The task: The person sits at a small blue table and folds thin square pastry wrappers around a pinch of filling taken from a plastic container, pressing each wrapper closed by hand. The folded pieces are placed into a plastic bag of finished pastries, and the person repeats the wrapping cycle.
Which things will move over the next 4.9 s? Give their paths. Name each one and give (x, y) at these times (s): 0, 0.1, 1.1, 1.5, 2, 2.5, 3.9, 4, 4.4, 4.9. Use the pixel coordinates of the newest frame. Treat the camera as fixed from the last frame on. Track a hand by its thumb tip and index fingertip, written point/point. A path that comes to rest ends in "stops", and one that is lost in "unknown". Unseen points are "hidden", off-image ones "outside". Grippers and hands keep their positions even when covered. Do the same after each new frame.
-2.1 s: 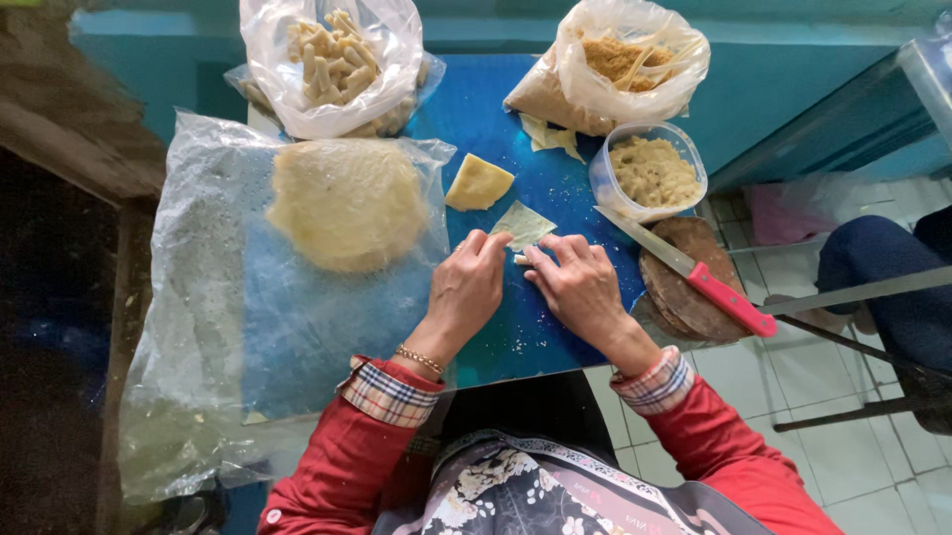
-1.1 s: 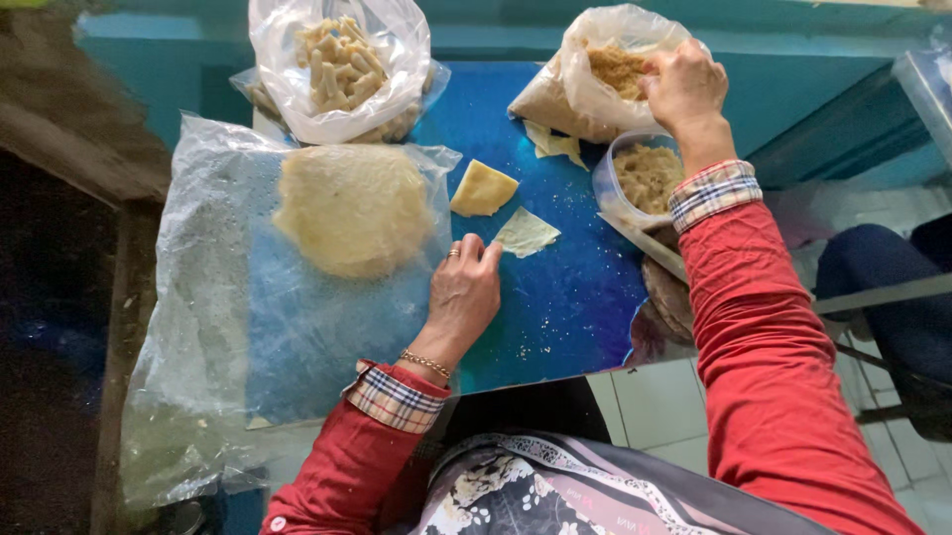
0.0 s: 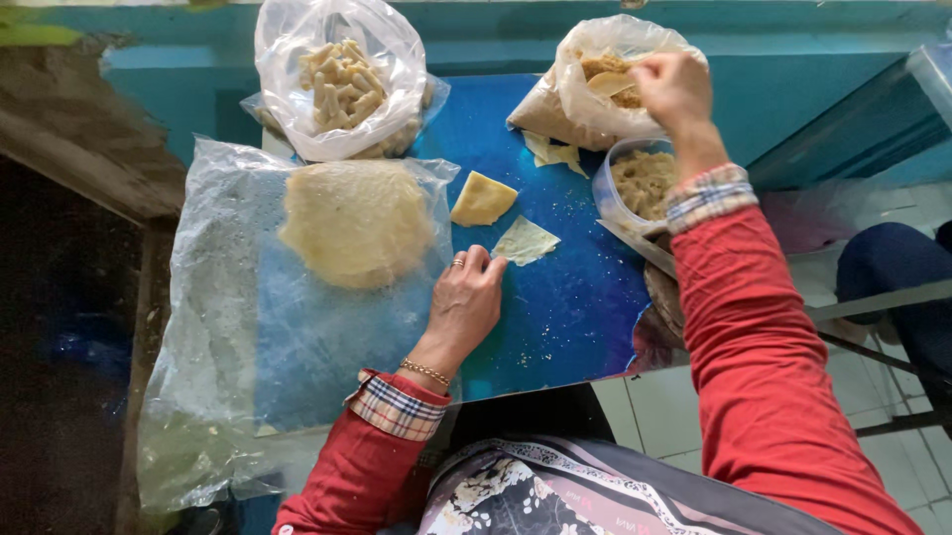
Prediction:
small plastic spoon: (613, 83) (625, 81) (650, 82) (549, 222) (536, 235) (544, 222) (657, 90) stops
left hand: (493, 279)/(500, 266) (494, 279)/(499, 267) (501, 278)/(507, 268) (503, 246)/(512, 231) (512, 259)/(522, 251) (511, 259)/(524, 244) (505, 251)/(494, 248) (505, 245)/(495, 244) (517, 248)/(516, 241) (518, 251)/(512, 251)
right hand: (625, 63)/(628, 66) (644, 61)/(645, 64) (675, 83)/(665, 83) (576, 211)/(571, 207) (563, 227)/(554, 222) (572, 221)/(564, 211) (549, 240)/(558, 236) (545, 235)/(553, 232) (539, 241)/(539, 235) (528, 263)/(528, 245)

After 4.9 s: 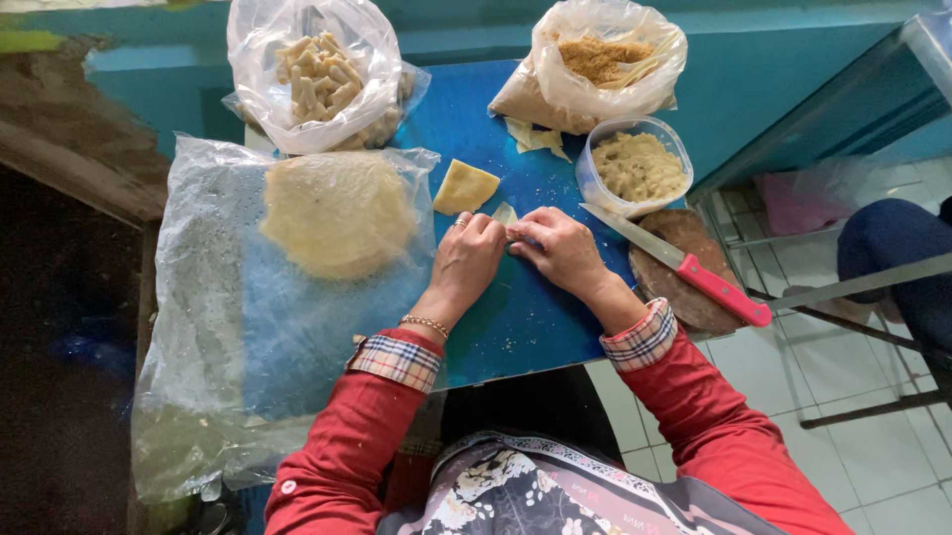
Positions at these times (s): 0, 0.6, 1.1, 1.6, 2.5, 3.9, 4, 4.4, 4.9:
left hand: (503, 238)/(497, 239) (504, 225)/(495, 226) (494, 213)/(489, 210) (499, 234)/(501, 236) (503, 227)/(498, 228) (456, 192)/(443, 157) (459, 196)/(441, 150) (465, 194)/(448, 149) (473, 197)/(461, 172)
right hand: (513, 250)/(513, 232) (508, 224)/(510, 219) (509, 232)/(511, 226) (511, 236)/(514, 230) (511, 234)/(515, 226) (445, 121)/(436, 113) (489, 160)/(486, 151) (483, 211)/(486, 179) (482, 208)/(486, 181)

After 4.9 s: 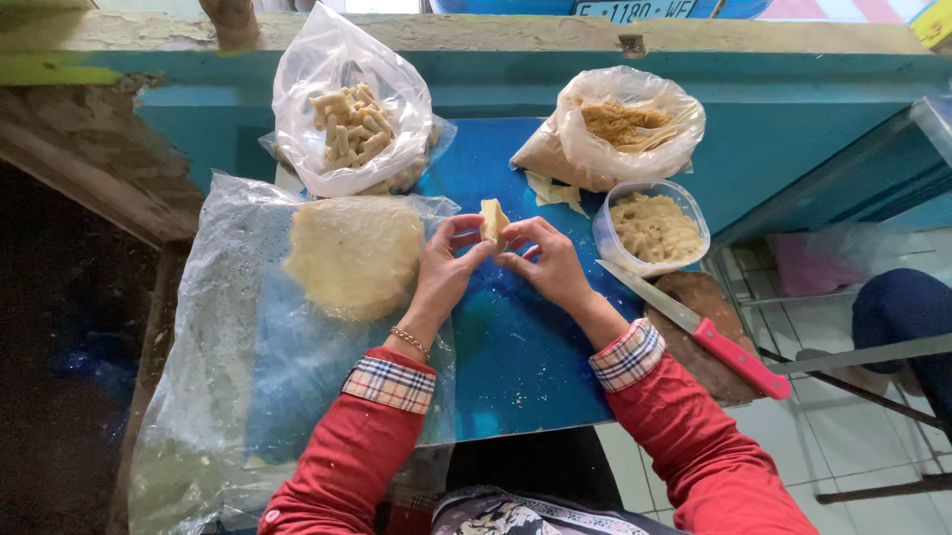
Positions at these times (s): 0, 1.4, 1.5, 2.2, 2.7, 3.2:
stack of yellow cut wrappers: (492, 224) (505, 249) (500, 232) (488, 209) (481, 213) (481, 213)
thin bunch of yellow wrappers: hidden hidden (516, 245) (549, 222) (487, 240) (496, 246)
left hand: (492, 246)/(481, 221) (491, 251)/(487, 229) (480, 238)/(476, 211) (475, 183)/(478, 164) (478, 242)/(490, 231) (496, 259)/(492, 254)
right hand: (500, 257)/(505, 231) (512, 241)/(516, 243) (529, 225)/(529, 230) (565, 203)/(568, 215) (499, 264)/(508, 245) (508, 258)/(510, 247)

